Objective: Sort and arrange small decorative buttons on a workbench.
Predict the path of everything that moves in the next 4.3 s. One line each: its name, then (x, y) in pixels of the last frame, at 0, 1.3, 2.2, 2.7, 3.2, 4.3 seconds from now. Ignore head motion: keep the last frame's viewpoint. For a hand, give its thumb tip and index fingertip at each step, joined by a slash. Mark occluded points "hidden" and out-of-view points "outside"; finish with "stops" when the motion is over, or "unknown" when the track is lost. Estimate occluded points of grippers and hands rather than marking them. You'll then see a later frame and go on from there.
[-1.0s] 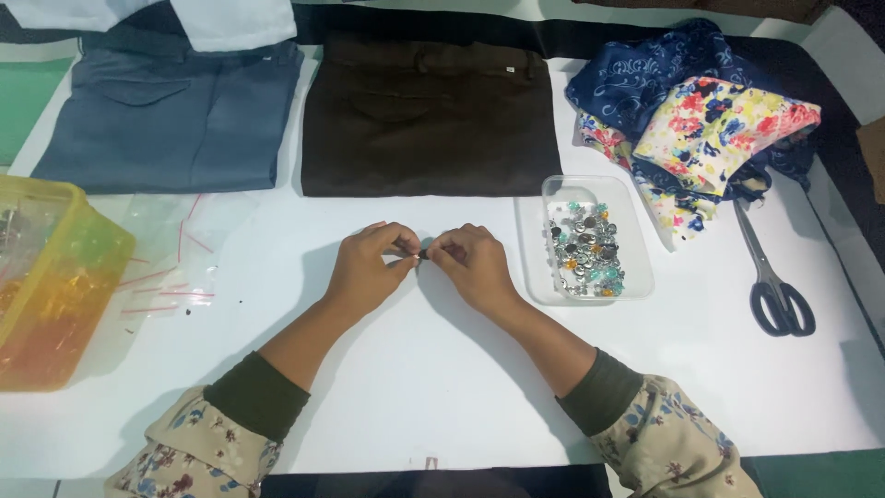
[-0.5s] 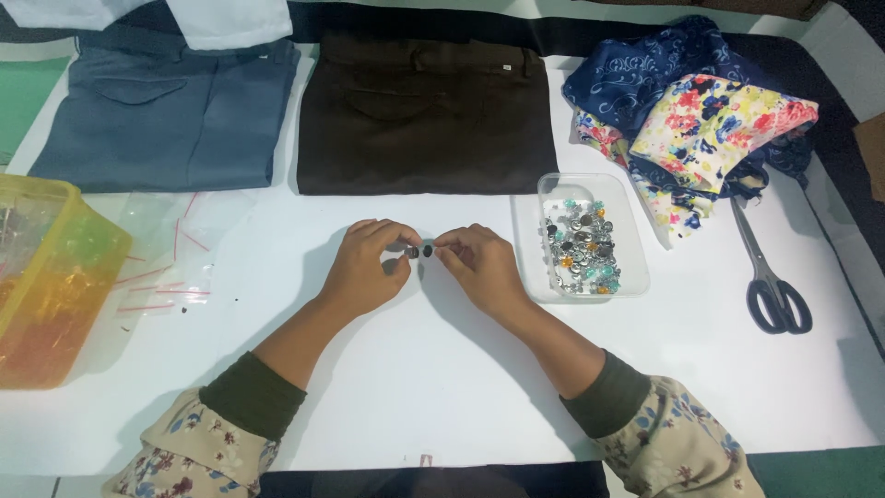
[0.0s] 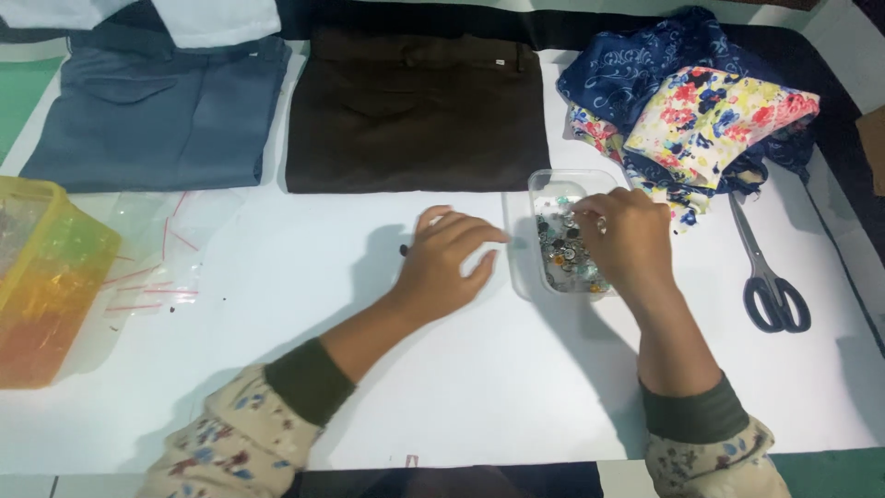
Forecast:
dark round button: hidden hidden (432, 259) (414, 258) stops
left hand: (493, 255)/(503, 243) (553, 235)/(561, 233) (396, 253)/(398, 247) (393, 258)/(400, 238) (396, 242)/(396, 238) (571, 213)/(580, 206)
right hand: (583, 219)/(580, 213) (583, 226)/(580, 222) (440, 257)/(439, 255) (419, 254)/(420, 251) (435, 254)/(434, 248) (606, 243)/(603, 235)

